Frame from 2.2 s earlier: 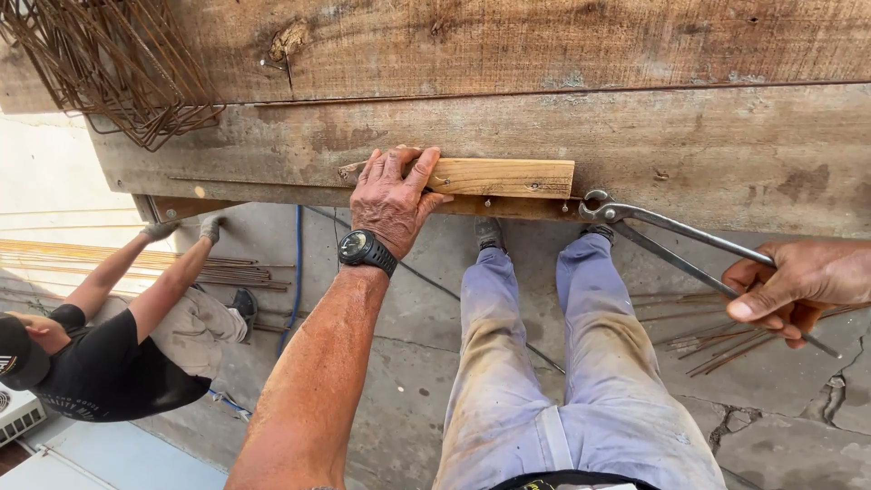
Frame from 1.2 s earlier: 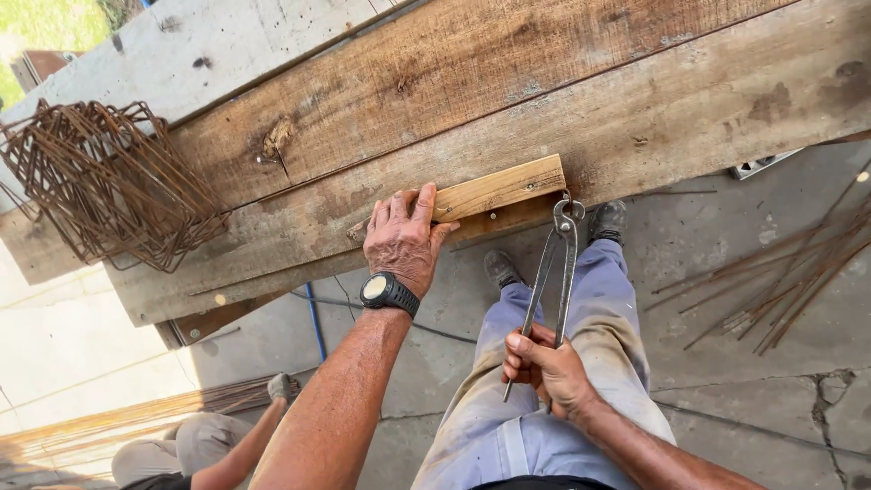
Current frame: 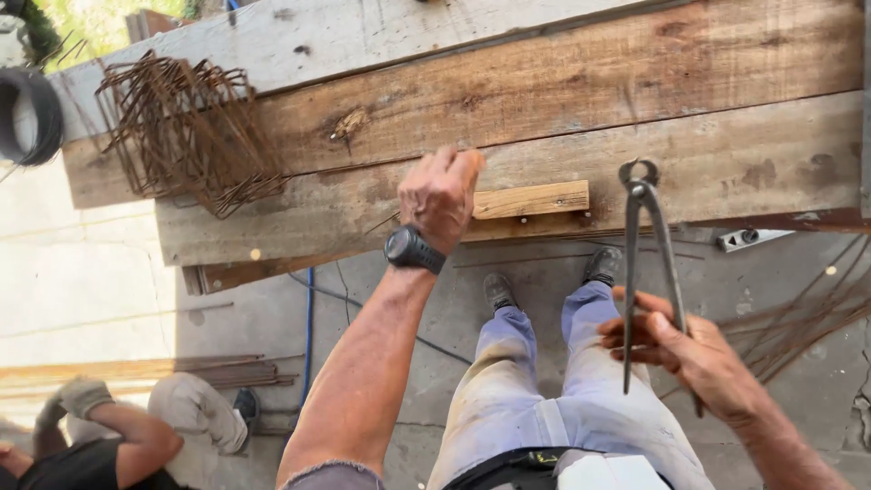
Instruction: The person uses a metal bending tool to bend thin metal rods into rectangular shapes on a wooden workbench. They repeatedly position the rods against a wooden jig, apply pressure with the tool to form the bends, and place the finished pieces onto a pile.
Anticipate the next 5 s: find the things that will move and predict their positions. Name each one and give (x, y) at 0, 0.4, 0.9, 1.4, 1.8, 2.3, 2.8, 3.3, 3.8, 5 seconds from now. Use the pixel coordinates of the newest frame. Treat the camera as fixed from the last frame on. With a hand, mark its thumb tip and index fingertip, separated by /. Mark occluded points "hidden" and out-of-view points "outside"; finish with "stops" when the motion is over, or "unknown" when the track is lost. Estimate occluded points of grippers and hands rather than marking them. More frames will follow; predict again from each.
metal pincers: (651, 259) (617, 178) (656, 218) (681, 154) (686, 151) (725, 203) (697, 235) (695, 230) (692, 235) (606, 295)
thin rusty metal rod: (392, 218) (469, 162) (542, 233) (572, 218) (585, 210) (639, 208) (642, 203) (635, 204) (632, 204) (617, 253)
left hand: (477, 161)/(473, 163) (493, 180)/(505, 178) (510, 227)/(520, 224) (435, 239)/(441, 242) (452, 231)/(460, 246) (456, 229)/(465, 246) (456, 227)/(463, 244) (453, 228)/(462, 245) (454, 226)/(461, 244) (460, 226)/(469, 249)
right hand: (650, 318)/(614, 302) (627, 253)/(628, 247) (669, 280)/(680, 285) (708, 202)/(731, 211) (707, 200)/(731, 197) (763, 230)/(746, 232) (743, 243)/(710, 253) (737, 238)/(715, 255) (740, 244)/(718, 260) (584, 352)/(584, 348)

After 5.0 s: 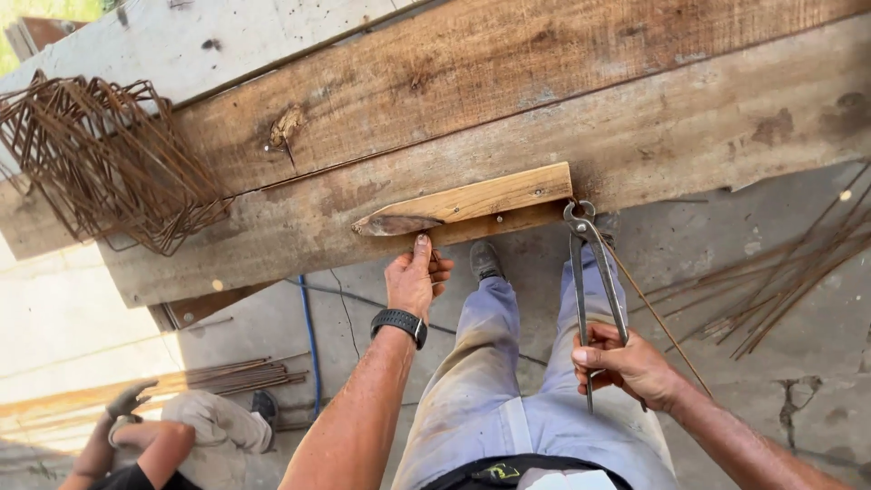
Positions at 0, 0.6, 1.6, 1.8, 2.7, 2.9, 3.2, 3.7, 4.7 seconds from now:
metal pincers: (595, 289) (609, 289) (569, 289) (554, 288) (547, 287) (575, 302) (633, 295) (636, 288) (614, 187)
thin rusty metal rod: (603, 242) (610, 240) (591, 245) (583, 247) (574, 258) (574, 258) (573, 254) (582, 252) (525, 237)
left hand: (424, 233)/(439, 255) (421, 236)/(436, 257) (422, 236)/(436, 255) (422, 236)/(435, 256) (418, 234)/(433, 255) (420, 235)/(435, 256) (420, 235)/(437, 256) (423, 234)/(438, 254) (465, 261)/(491, 269)
right hand: (576, 355)/(576, 348) (629, 332)/(590, 334) (539, 344)/(535, 346) (516, 337)/(512, 342) (517, 333)/(502, 331) (561, 355)/(536, 336) (601, 339)/(599, 332) (601, 326)/(604, 326) (653, 249)/(666, 243)

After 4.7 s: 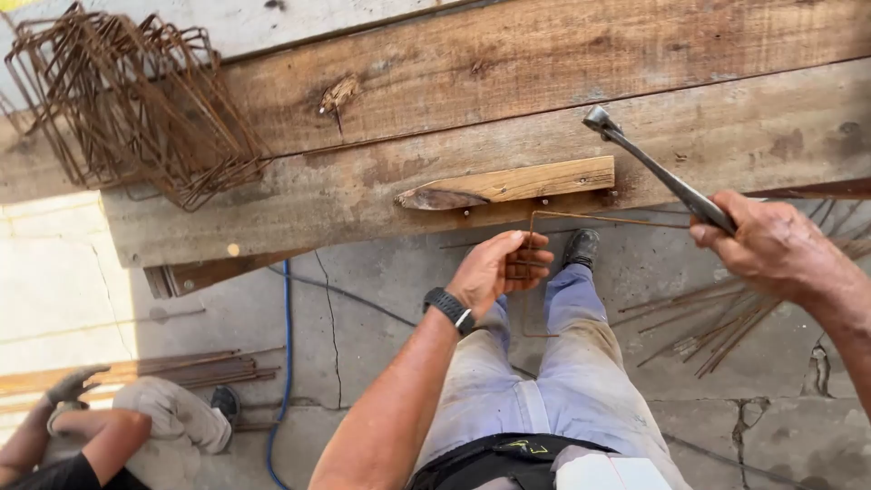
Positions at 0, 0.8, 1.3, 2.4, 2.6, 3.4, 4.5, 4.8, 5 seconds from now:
metal pincers: (664, 177) (657, 128) (699, 141) (709, 220) (711, 219) (714, 218) (702, 232) (671, 264) (649, 274)
thin rusty metal rod: (578, 216) (632, 189) (639, 187) (665, 185) (667, 185) (670, 182) (663, 192) (664, 213) (660, 230)
left hand: (522, 233)/(544, 243) (538, 211)/(556, 232) stops
right hand: (698, 233)/(707, 230) (683, 183)/(704, 172) (729, 191)/(743, 177) (772, 230)/(739, 244) (779, 226)/(760, 251) (786, 230)/(767, 260) (767, 296)/(789, 286) (708, 342)/(715, 337) (665, 353)/(665, 352)

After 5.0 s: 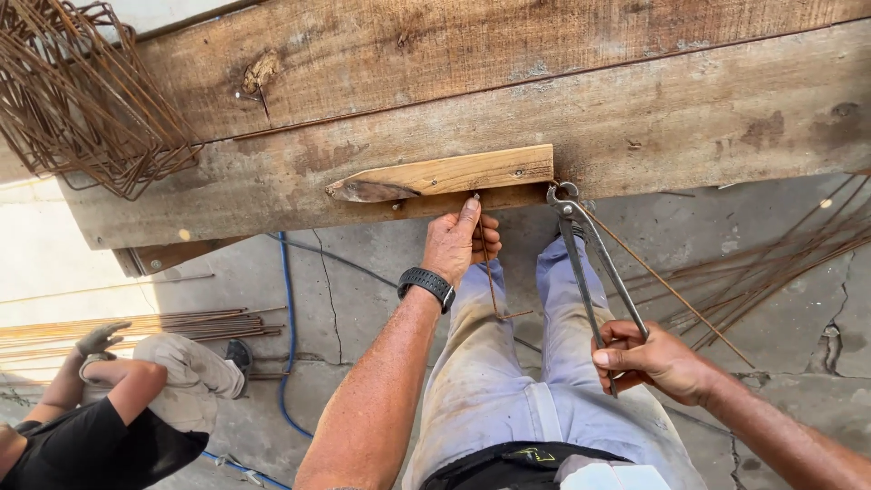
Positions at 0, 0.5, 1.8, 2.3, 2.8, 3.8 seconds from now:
metal pincers: (595, 272) (613, 268) (551, 280) (533, 277) (523, 276) (515, 272)
thin rusty metal rod: (604, 227) (610, 217) (571, 245) (560, 247) (553, 251) (548, 249)
right hand: (598, 358)/(602, 355) (649, 319)/(619, 329) (521, 352)/(519, 353) (490, 343)/(487, 345) (477, 337)/(472, 336) (465, 328)/(465, 335)

